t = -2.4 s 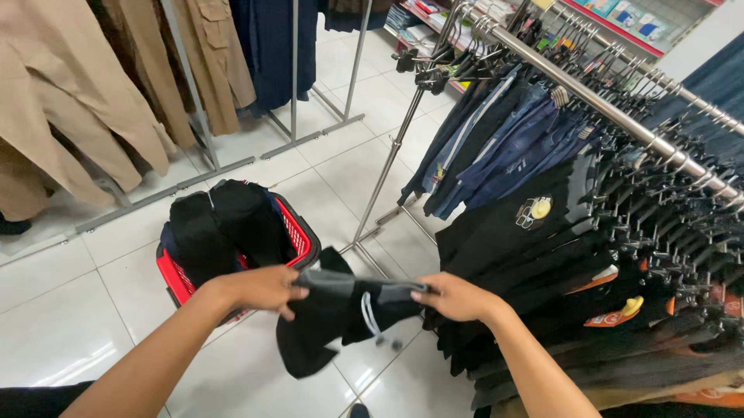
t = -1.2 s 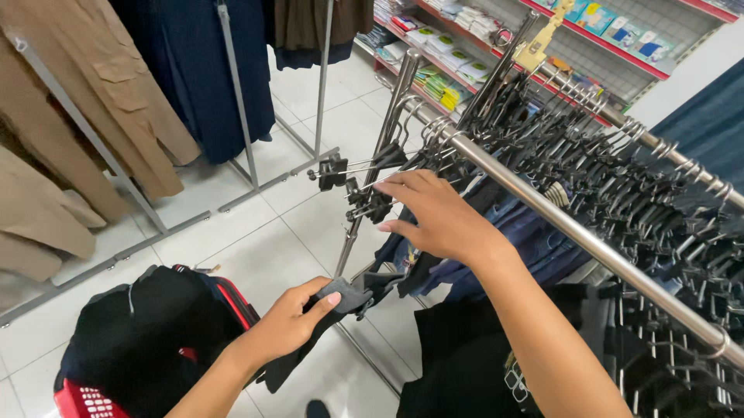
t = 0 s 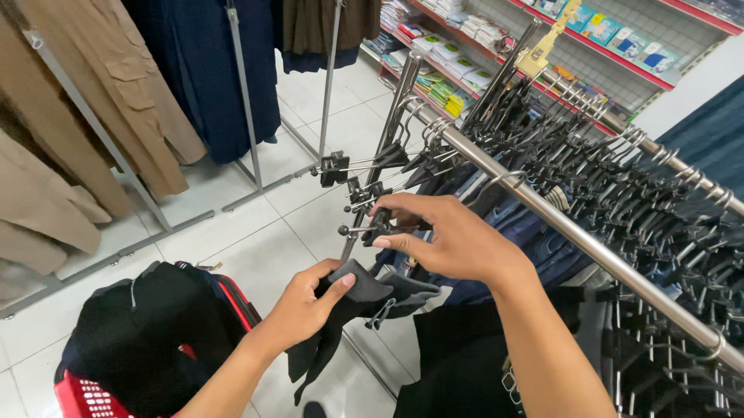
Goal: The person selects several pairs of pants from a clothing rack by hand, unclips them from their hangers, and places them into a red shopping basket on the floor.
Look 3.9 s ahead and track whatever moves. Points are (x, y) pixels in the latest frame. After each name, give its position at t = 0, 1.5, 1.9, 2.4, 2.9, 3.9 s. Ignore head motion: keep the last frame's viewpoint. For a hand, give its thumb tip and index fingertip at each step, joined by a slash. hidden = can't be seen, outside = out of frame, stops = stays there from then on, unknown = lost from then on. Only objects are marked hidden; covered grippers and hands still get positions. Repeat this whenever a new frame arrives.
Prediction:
black pants with gray waistband: (346, 309) outside outside outside outside outside
metal clip hanger with black clips: (448, 221) outside outside outside outside outside
left hand: (351, 275)/(359, 276) outside outside outside outside outside
right hand: (381, 243)/(371, 212) outside outside outside outside outside

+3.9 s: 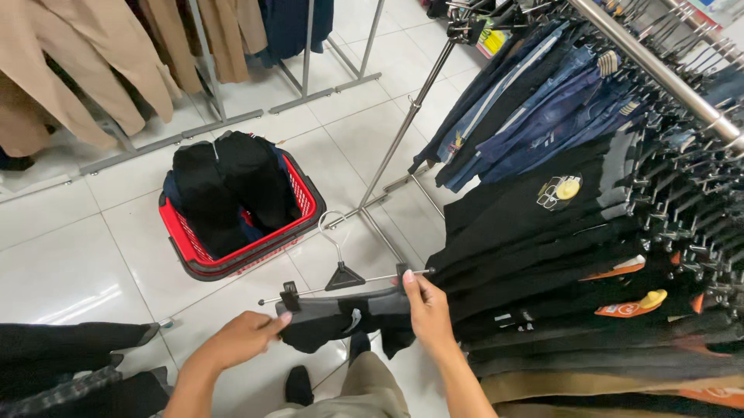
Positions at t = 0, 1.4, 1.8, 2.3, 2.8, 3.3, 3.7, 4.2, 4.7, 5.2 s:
black pants with gray waistband: (346, 322) (382, 315) (394, 313) (402, 313) (404, 300) (421, 240) (487, 145) (538, 55) (497, 63) (466, 98)
metal clip hanger with black clips: (344, 280) (346, 281) (350, 281) (360, 273) (401, 255) (449, 214) (507, 112) (545, 23) (509, 34) (504, 50)
left hand: (290, 312)/(273, 347) (402, 275)/(398, 255) (401, 286)/(400, 263) (408, 283)/(410, 259) (351, 271)/(353, 253) (409, 212)/(412, 200) (475, 111)/(475, 104) (527, 21)/(505, 31) (483, 59)/(466, 35) (446, 108)/(442, 115)
right hand: (408, 275)/(392, 288) (422, 287)/(415, 280) (419, 283)/(415, 282) (414, 282)/(416, 272) (465, 273)/(462, 265) (463, 224)/(467, 211) (540, 116)/(562, 94) (463, 192)/(453, 190) (447, 205)/(437, 203) (463, 138)/(451, 142)

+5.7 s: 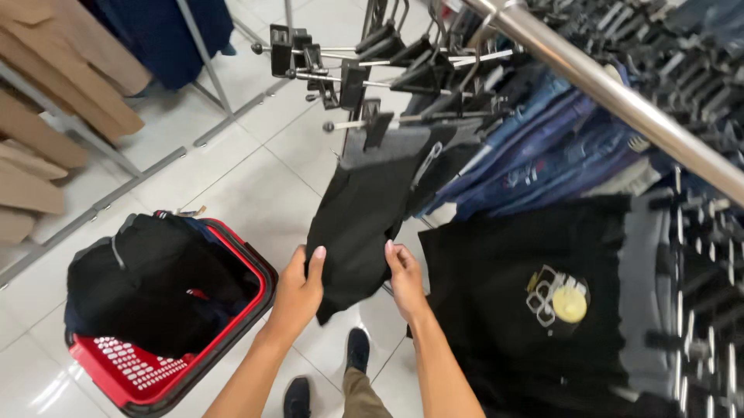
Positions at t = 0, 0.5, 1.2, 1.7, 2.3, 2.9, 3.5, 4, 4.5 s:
black pants with gray waistband: (366, 209) (353, 230) (361, 243) (352, 265) (356, 296) (367, 293) (361, 322) (359, 338) (363, 365)
left hand: (319, 251)/(324, 260) (289, 257)/(284, 275) (297, 312)/(307, 315) (301, 375)/(303, 396) (293, 394)/(296, 405) outside outside outside outside
right hand: (388, 242)/(379, 255) (401, 286)/(394, 295) (366, 324)/(363, 344) (341, 387)/(338, 392) (379, 398)/(364, 411) outside outside outside outside

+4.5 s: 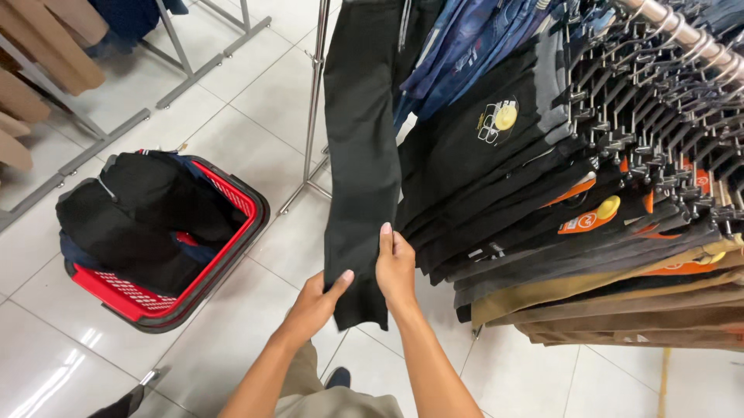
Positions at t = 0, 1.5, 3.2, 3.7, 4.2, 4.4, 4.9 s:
black pants with gray waistband: (363, 134) (339, 105) (360, 44) (369, 71) (380, 78) stops
left hand: (352, 273)/(356, 284) (327, 220)/(332, 238) (384, 55)/(377, 67) (351, 102)/(355, 111) (344, 106)/(345, 123) (368, 140)/(371, 158) (355, 119)/(351, 144)
right hand: (387, 228)/(379, 255) (373, 229)/(368, 248) (418, 254)/(419, 260) (402, 103)/(395, 115) (428, 118)/(416, 135) (418, 142)/(403, 153) (430, 146)/(421, 169)

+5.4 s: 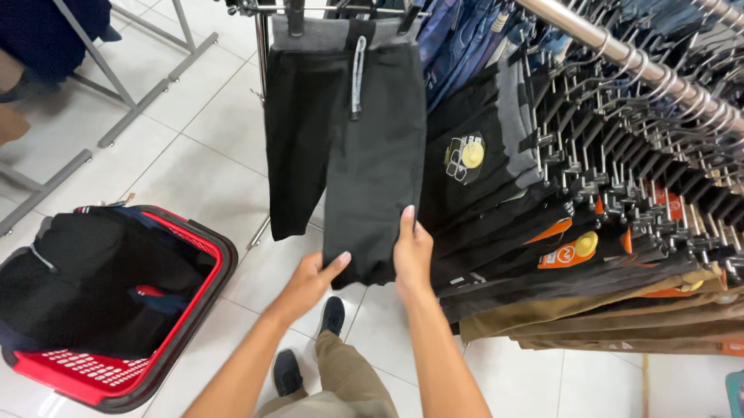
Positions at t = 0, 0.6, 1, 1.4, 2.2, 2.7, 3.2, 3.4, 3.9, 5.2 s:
black pants with gray waistband: (352, 145) (351, 154) (359, 152) (355, 155) (351, 167) (359, 163) (352, 170) (359, 168) (353, 165) (350, 89)
left hand: (351, 253)/(355, 265) (317, 228)/(320, 246) (334, 263)/(341, 267) (319, 249)/(322, 270) (329, 272)/(329, 292) (320, 293)/(328, 309) (328, 282)/(330, 291) (346, 314)/(346, 334) (352, 300)/(352, 299) (300, 264)/(295, 264)
right hand: (407, 210)/(390, 215) (390, 237)/(380, 258) (389, 245)/(377, 253) (395, 258)/(385, 280) (380, 284)/(374, 304) (386, 289)/(375, 292) (392, 290)/(383, 308) (398, 284)/(388, 306) (376, 298)/(365, 328) (363, 292)/(359, 306)

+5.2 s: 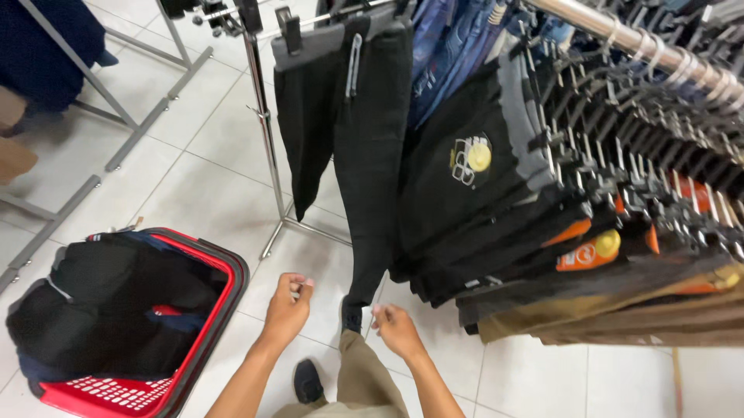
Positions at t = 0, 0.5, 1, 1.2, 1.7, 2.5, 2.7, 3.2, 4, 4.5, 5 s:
black pants with gray waistband: (355, 128) (355, 128) (372, 81) (406, 87) (498, 112) (523, 123) (540, 144) (529, 115) hidden hidden hidden
metal clip hanger with black clips: (343, 14) (343, 14) (352, 14) (408, 37) (526, 78) (568, 90) (572, 91) (572, 66) hidden hidden hidden
left hand: (309, 282)/(304, 281) (293, 76)/(258, 44) (355, 57)/(345, 47) (412, 81)/(404, 75) (516, 135)/(508, 117) (553, 102)/(549, 69) (544, 110)/(544, 74) (450, 139)/(453, 134) outside (28, 373)/(42, 372) (13, 308)/(7, 314)
right hand: (376, 305)/(372, 319) (414, 224)/(404, 223) (688, 38)/(709, 8) (670, 52)/(676, 39) (669, 53)/(679, 36) (695, 47)/(691, 29) (685, 55)/(700, 26) (569, 144)/(558, 122) unknown

